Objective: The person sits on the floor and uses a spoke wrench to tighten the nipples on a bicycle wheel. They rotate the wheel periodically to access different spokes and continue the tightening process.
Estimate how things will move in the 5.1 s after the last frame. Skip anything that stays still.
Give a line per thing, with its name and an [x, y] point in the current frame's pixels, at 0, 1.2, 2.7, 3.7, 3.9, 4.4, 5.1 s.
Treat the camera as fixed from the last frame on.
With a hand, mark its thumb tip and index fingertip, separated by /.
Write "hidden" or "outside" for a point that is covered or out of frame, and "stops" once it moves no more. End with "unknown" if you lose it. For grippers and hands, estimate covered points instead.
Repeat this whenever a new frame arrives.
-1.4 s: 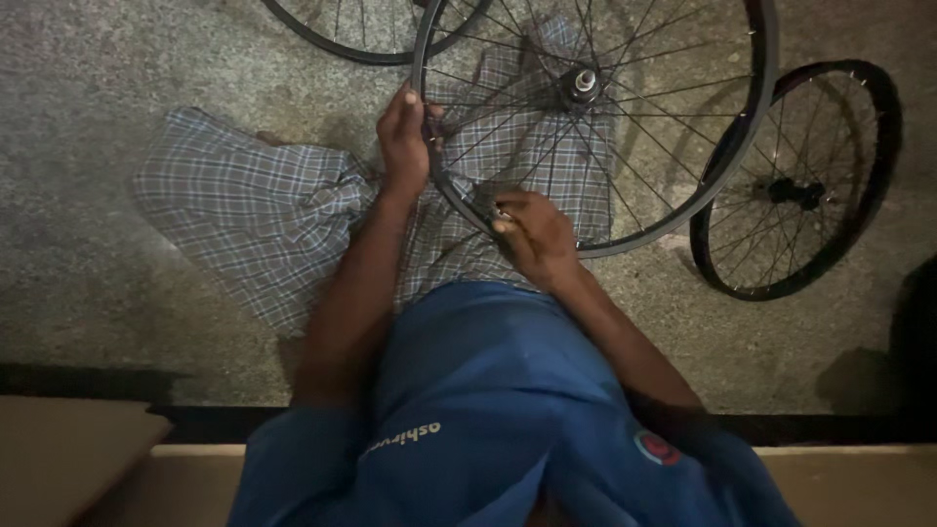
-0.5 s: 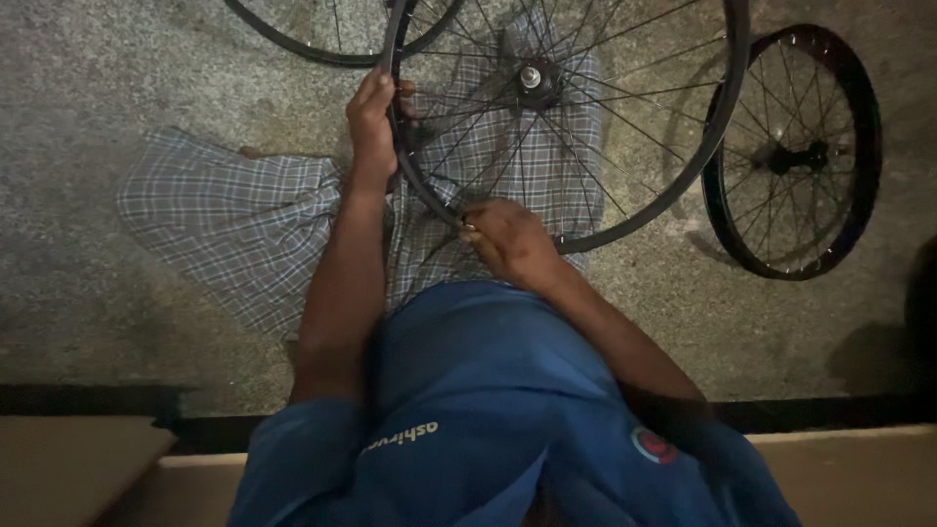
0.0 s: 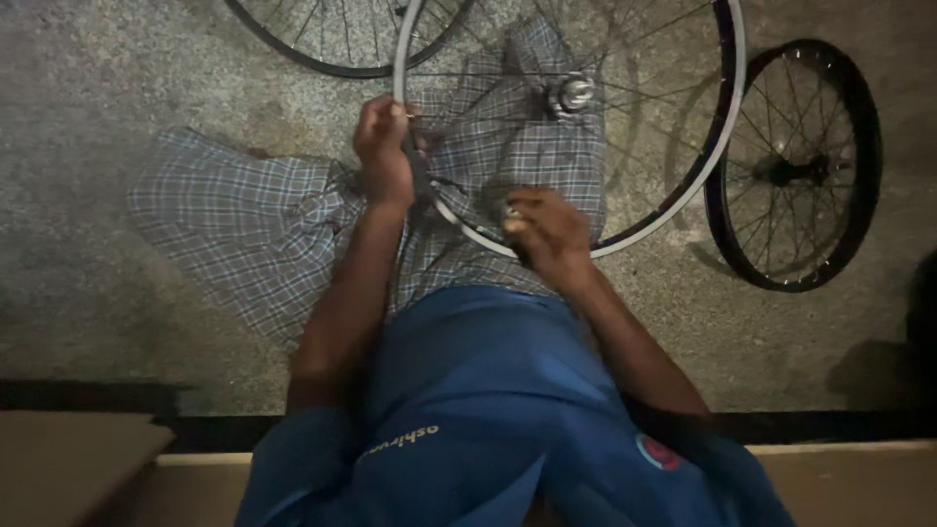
black spoked bicycle wheel with silver rim edge: [571, 95] [587, 104] [587, 127] [588, 126] [590, 122] [589, 120] [585, 128]
small round metal spoke wrench: [511, 214] hidden [457, 196] [458, 190] [457, 182] [456, 184] [479, 197]
left hand: [395, 108]/[400, 101] [445, 143]/[419, 110] [451, 97]/[447, 51] [452, 95]/[438, 33] [449, 89]/[433, 35] [444, 86]/[426, 26] [438, 78]/[427, 31]
right hand: [512, 223]/[513, 210] [484, 148]/[472, 130] [464, 198]/[477, 185] [467, 191]/[465, 175] [469, 193]/[474, 190] [470, 185]/[461, 164] [481, 200]/[485, 186]

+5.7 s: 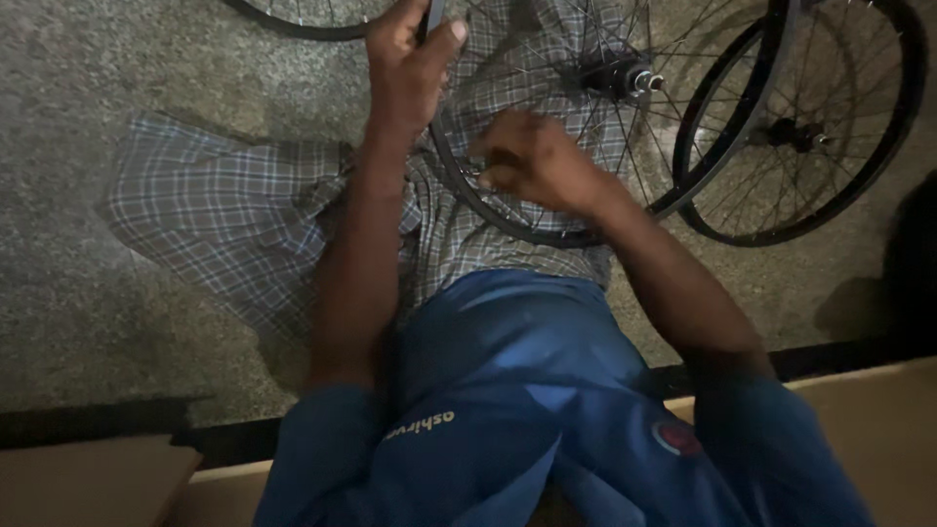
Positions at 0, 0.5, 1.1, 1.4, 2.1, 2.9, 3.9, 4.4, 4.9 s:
black spoked bicycle wheel with silver rim edge: [615, 73] [610, 69] [609, 73] [608, 74] [606, 71] [607, 43] [599, 61] [600, 57] [611, 39]
small round metal spoke wrench: [474, 173] [466, 160] [469, 166] [469, 173] [465, 165] [490, 141] [502, 132] [476, 133] [475, 129]
left hand: [459, 25]/outside [442, 24]/[444, 20] [443, 35]/[441, 21] [443, 39]/[441, 5] [441, 36]/[441, 17] [455, 58]/outside [472, 36]/outside [473, 24]/outside [468, 24]/outside
right hand: [482, 180]/[476, 155] [485, 182]/[460, 144] [479, 189]/[477, 169] [484, 183]/[477, 161] [477, 178]/[475, 163] [500, 150]/[502, 133] [504, 140]/[505, 125] [480, 133]/[485, 117] [479, 130]/[478, 110]

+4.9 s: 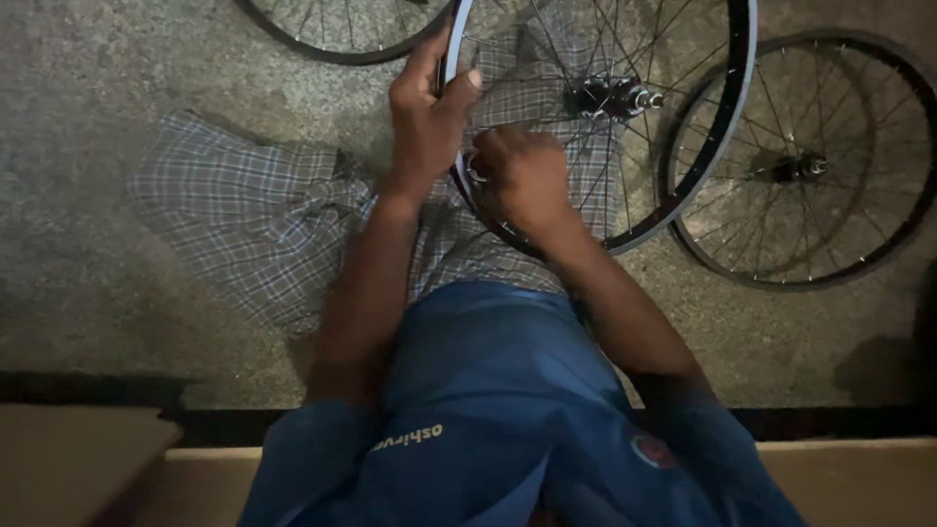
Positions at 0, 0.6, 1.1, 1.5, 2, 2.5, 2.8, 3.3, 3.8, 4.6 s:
black spoked bicycle wheel with silver rim edge: [606, 97] [653, 137] [616, 131] [579, 103] [605, 75] [614, 99] [598, 93] [608, 102] [617, 120] [612, 119]
small round metal spoke wrench: [476, 168] [508, 174] [488, 184] [465, 159] [519, 130] [545, 151] [531, 139] [523, 155] [521, 171] [495, 170]
left hand: [474, 75]/[458, 21] [549, 79]/[537, 11] [487, 89]/[466, 40] [467, 57]/[455, 3] [490, 35]/outside [506, 65]/[487, 14] [481, 53]/[460, 12] [483, 69]/[473, 12] [508, 81]/[496, 23] [497, 79]/[489, 11]
right hand: [479, 169]/[480, 151] [515, 197]/[518, 148] [499, 191]/[491, 166] [493, 170]/[469, 142] [545, 134]/[533, 116] [561, 165]/[555, 143] [546, 143]/[540, 131] [542, 159]/[536, 149] [527, 179]/[530, 165] [502, 201]/[500, 161]

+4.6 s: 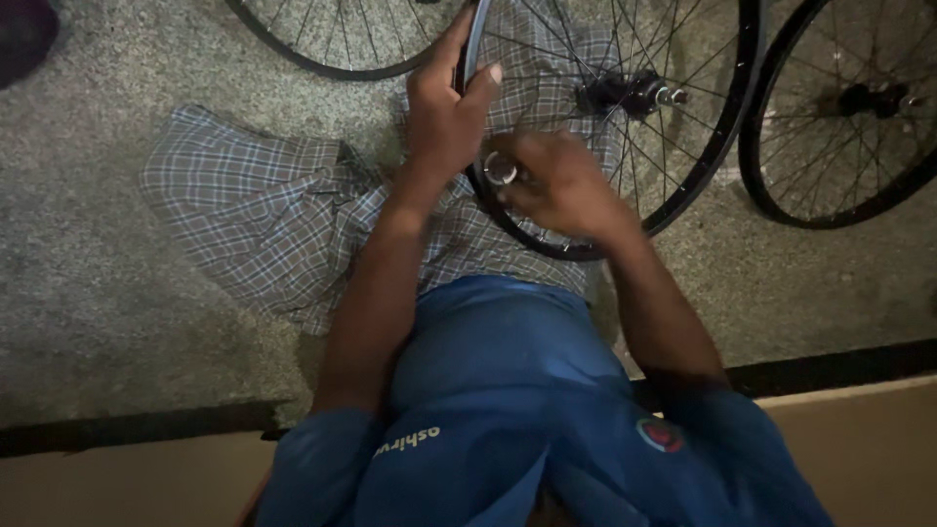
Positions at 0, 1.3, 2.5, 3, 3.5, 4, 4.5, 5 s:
small round metal spoke wrench: [501, 168] [513, 173] [502, 171] [503, 176] [513, 157] [478, 197] [539, 148] [487, 170]
left hand: [493, 72]/[471, 4] [504, 74]/[479, 15] [490, 77]/[468, 23] [467, 52]/[457, 5] [442, 66]/[439, 36] [409, 75]/[419, 82] [453, 24]/[448, 1] [464, 59]/[451, 12]
right hand: [513, 198]/[504, 159] [523, 179]/[515, 150] [512, 199]/[495, 148] [503, 200]/[499, 156] [519, 158]/[514, 147] [486, 212]/[490, 209] [548, 155]/[553, 142] [514, 173]/[498, 159]

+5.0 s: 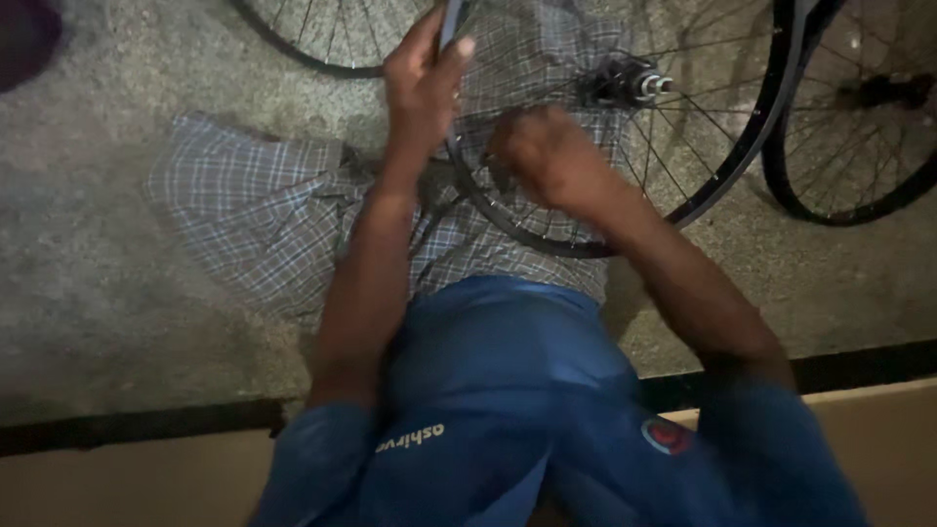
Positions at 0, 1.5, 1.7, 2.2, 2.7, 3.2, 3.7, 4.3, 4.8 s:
small round metal spoke wrench: [490, 160] [501, 172] [494, 168] [485, 166] [492, 135] [476, 152] [479, 162] stops
left hand: [467, 47]/[455, 1] [504, 38]/outside [505, 40]/outside [481, 51]/outside [480, 52]/outside [469, 67]/[452, 16] [468, 76]/[450, 27] stops
right hand: [517, 163]/[501, 149] [510, 194]/[511, 173] [503, 166]/[501, 149] [492, 163]/[494, 153] [507, 159]/[495, 137] [493, 151]/[472, 131] [493, 160]/[491, 144] [496, 158]/[482, 138] [490, 170]/[486, 149]

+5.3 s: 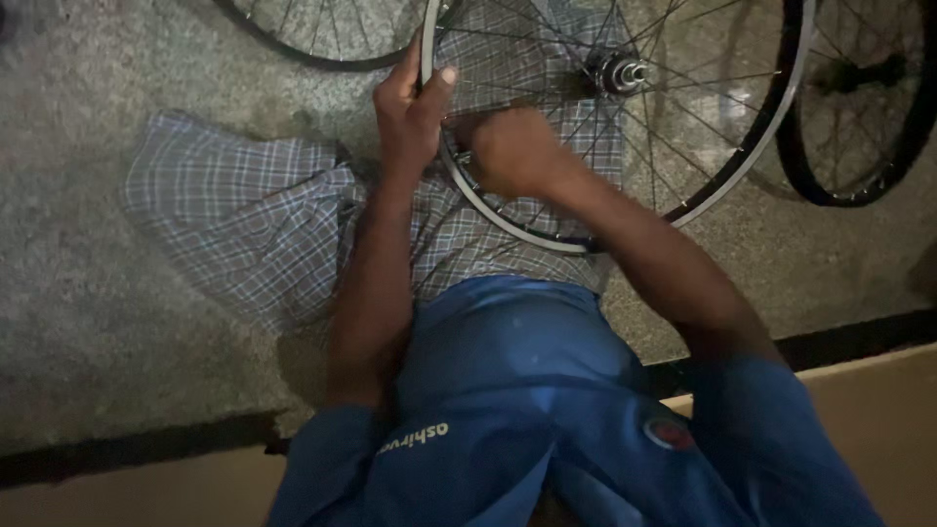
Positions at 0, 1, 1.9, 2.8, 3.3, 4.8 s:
small round metal spoke wrench: [463, 158] [465, 161] [481, 173] [467, 155] stops
right hand: [481, 160]/[480, 148] [471, 154]/[470, 145] [488, 170]/[477, 144] [487, 178]/[469, 143] [484, 176]/[456, 143] [471, 157]/[471, 143]

